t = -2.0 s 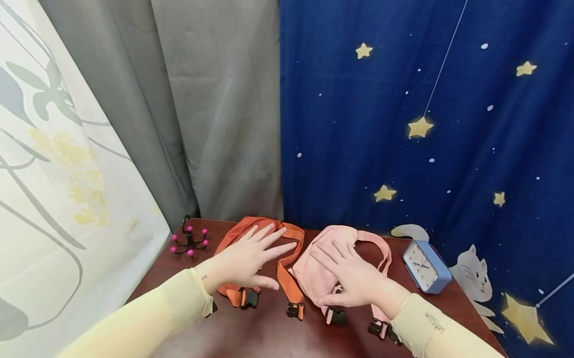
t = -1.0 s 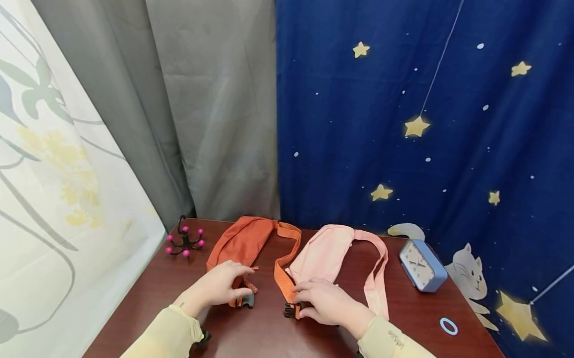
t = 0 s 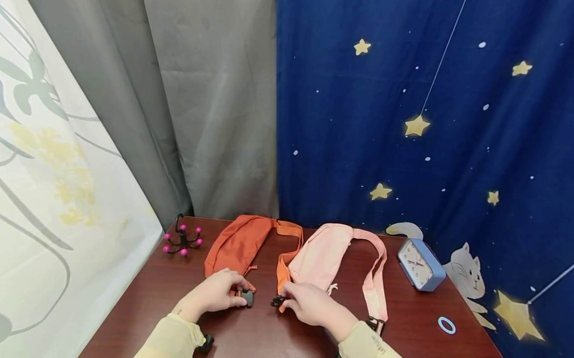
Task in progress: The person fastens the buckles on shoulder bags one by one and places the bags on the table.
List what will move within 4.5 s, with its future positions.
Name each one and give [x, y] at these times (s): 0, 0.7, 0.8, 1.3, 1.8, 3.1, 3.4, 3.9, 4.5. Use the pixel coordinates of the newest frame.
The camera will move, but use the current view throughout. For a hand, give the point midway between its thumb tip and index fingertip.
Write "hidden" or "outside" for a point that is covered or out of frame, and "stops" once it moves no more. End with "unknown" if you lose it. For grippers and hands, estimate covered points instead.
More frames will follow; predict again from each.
right hand: [277, 304] [258, 296] [256, 297] [252, 298] [251, 298] [248, 297] stops

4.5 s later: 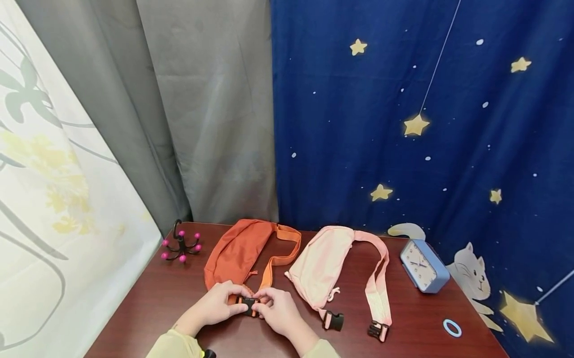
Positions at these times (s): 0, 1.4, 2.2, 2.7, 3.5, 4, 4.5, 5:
left hand: [244, 306] [284, 298] [332, 316] [328, 322] [323, 315] [323, 316] stops
right hand: [246, 304] [312, 293] [375, 330] [365, 308] [342, 306] [335, 311] [332, 312] [329, 313]

